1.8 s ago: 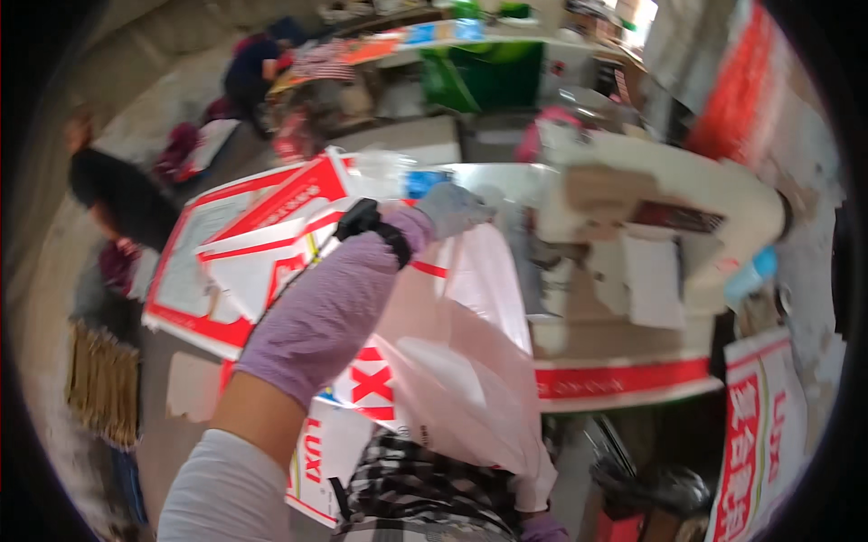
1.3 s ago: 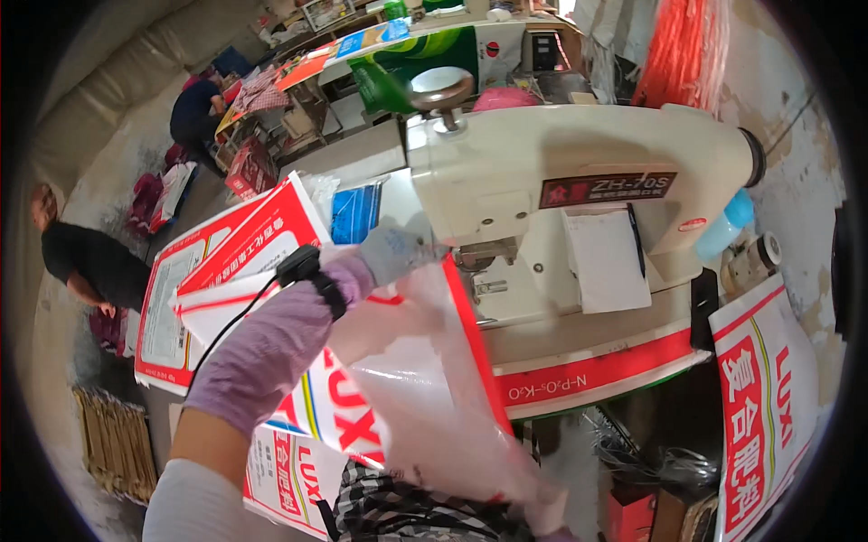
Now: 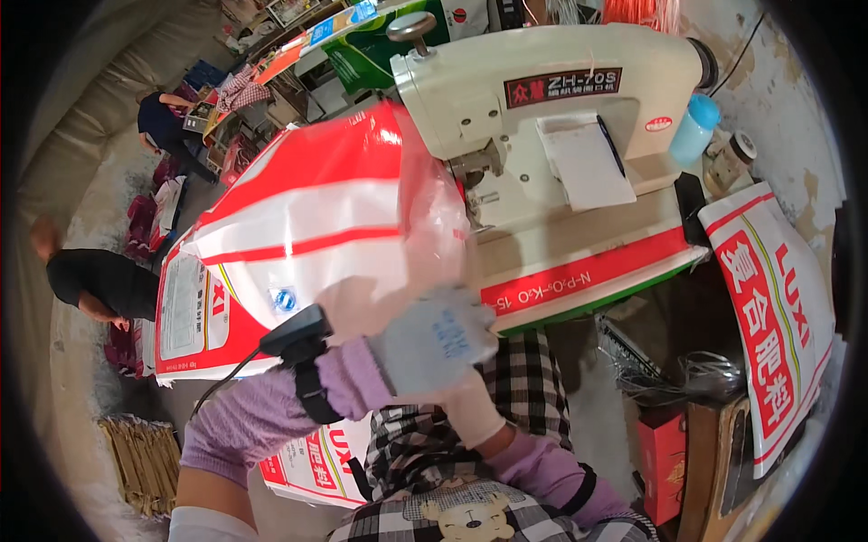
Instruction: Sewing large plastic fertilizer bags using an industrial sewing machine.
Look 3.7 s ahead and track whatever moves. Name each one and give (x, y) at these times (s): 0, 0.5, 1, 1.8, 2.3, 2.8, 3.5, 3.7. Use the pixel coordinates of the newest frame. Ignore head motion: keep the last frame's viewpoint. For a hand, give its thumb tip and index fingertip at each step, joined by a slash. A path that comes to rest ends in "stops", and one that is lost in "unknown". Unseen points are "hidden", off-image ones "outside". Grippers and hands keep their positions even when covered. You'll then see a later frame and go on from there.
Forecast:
red and white LUXI fertilizer bag: (332, 244) (318, 256) (309, 258) (334, 274) (345, 249) (301, 251) (285, 264) (274, 288)
left hand: (470, 376)/(486, 340) (440, 407)/(436, 390) (492, 424)/(482, 420) (472, 432)/(468, 410) (464, 425)/(473, 413) (192, 213)/(192, 209) (250, 307)/(274, 289) (411, 230)/(416, 220)
right hand: (436, 378)/(430, 356) (464, 371)/(466, 328) (454, 251)/(457, 245) (472, 307)/(488, 265) (452, 243)/(455, 221) (450, 284)/(460, 283) (422, 411)/(429, 400) (428, 426)/(436, 430)

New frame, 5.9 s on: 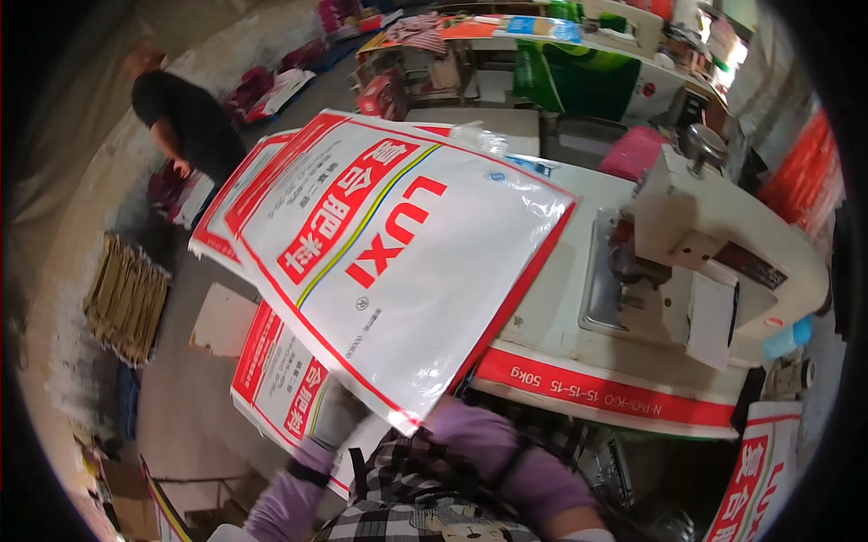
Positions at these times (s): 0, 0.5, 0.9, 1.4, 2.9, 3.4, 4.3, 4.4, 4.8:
red and white LUXI fertilizer bag: (387, 251) (354, 259) (365, 243) (352, 252) (305, 397) (298, 392) stops
red and white LUXI fertilizer bag: (237, 196) (237, 196) (237, 196) (237, 196) (237, 196) (237, 196) (297, 198) (296, 194) (367, 219)
sheaf of red and white fertilizer bags: hidden hidden hidden hidden (335, 235) (335, 235) (309, 217) (307, 214) (364, 222)
left hand: (339, 372)/(365, 363) (335, 421)/(361, 414) (374, 419)/(382, 421) (326, 411)/(341, 397) (350, 512)/(355, 511) (309, 352)/(282, 334) (277, 270)/(288, 289) (275, 265)/(286, 283) (287, 297)/(290, 305)
right hand: (404, 402)/(398, 384) (512, 287)/(498, 272) (369, 417)/(360, 397) (447, 404)/(446, 389) (425, 376)/(425, 370) (372, 422)/(364, 417) (355, 297)/(370, 293) (358, 292)/(371, 289) (517, 377)/(518, 369)

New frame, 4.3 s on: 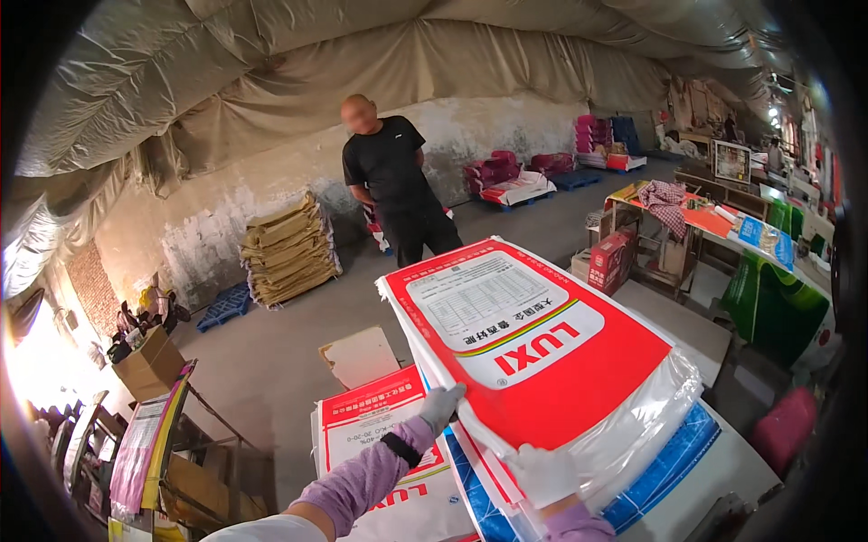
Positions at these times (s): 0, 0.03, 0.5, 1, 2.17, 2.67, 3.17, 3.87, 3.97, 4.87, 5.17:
red and white LUXI fertilizer bag: (529, 346) (531, 343) (574, 405) (586, 418) (577, 416) (585, 409) (545, 449) (527, 441) (525, 424) outside (632, 493)
sheaf of red and white fertilizer bags: (522, 359) (524, 356) (575, 411) (703, 498) stops
left hand: (465, 385)/(460, 403) (467, 380)/(464, 399) (455, 408)/(452, 416) (512, 466)/(516, 438) (581, 531)/(577, 528) (565, 530)/(541, 531) (381, 520)/(399, 514) (363, 495)/(367, 488) (345, 412)/(368, 407) (684, 533)/(689, 532) outside
right hand: (516, 463)/(530, 468) (522, 462)/(534, 467) outside outside outside outside (684, 527)/(689, 522) (668, 533)/(675, 522) outside/(610, 524) outside outside

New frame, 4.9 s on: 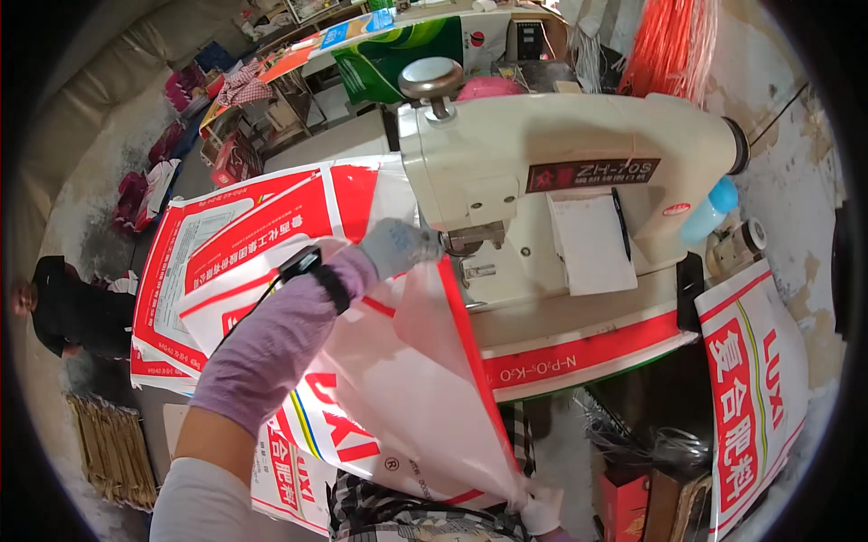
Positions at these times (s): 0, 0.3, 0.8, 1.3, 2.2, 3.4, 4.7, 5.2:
red and white LUXI fertilizer bag: (373, 366) (333, 283) (289, 298) (296, 326) (344, 265) (247, 239) (252, 501) (274, 454)
left hand: (430, 250)/(439, 243) (431, 378)/(436, 369) (381, 464)/(387, 467) (412, 491)/(410, 484) (410, 462)/(407, 454) (54, 274)/(57, 256) outside (309, 508)/(299, 506)
right hand: (512, 483)/(511, 471) (470, 418)/(471, 391) (367, 400)/(387, 377) (430, 385)/(449, 353) (433, 330)/(437, 329) (449, 372)/(453, 360) (342, 438)/(345, 438) (359, 400)/(361, 396)

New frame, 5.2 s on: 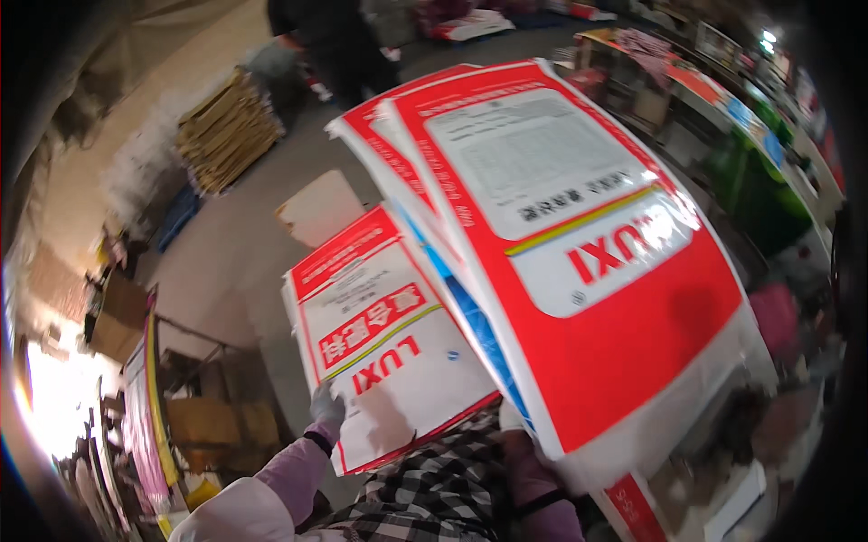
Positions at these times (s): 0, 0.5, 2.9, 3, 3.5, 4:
red and white LUXI fertilizer bag: (387, 346) (408, 468) stops
red and white LUXI fertilizer bag: (590, 237) (567, 233) (511, 262) (515, 262) (515, 267) (449, 259)
left hand: (339, 395)/(332, 382) (614, 421)/(609, 421) (348, 421)/(365, 407) (344, 413)/(357, 405) (350, 375)/(335, 363) (401, 62)/(405, 58)
right hand: (502, 393)/(505, 391) (597, 472)/(591, 467) (593, 383)/(602, 385) (671, 388)/(676, 386) (658, 414)/(661, 404) (464, 490)/(471, 462)

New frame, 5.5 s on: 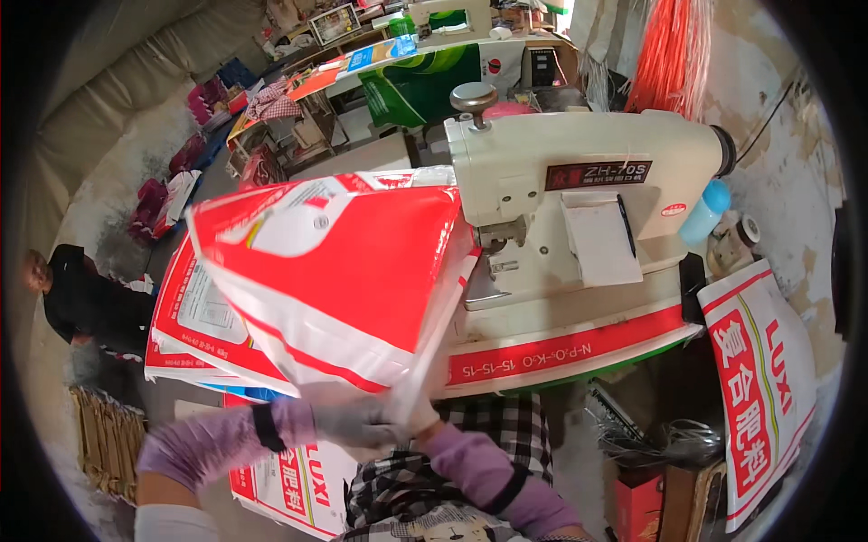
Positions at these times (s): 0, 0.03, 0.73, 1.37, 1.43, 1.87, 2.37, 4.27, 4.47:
red and white LUXI fertilizer bag: (339, 285) (329, 285) (343, 282) (336, 272) (344, 261) (330, 293) (350, 289) (285, 277) (313, 291)
left hand: (422, 408)/(424, 398) (408, 427)/(405, 428) (375, 434)/(376, 427) (437, 447)/(440, 427) (459, 435)/(461, 406) (450, 452)/(431, 427) (493, 392)/(493, 383) (143, 291)/(144, 283) (287, 347)/(288, 320)
right hand: (454, 354)/(454, 337) (426, 368)/(426, 351) (453, 366)/(462, 362) (435, 326)/(435, 305) (438, 362)/(429, 343) (489, 356)/(488, 337) (443, 424)/(434, 398) (458, 401)/(457, 378) (431, 437)/(425, 417)

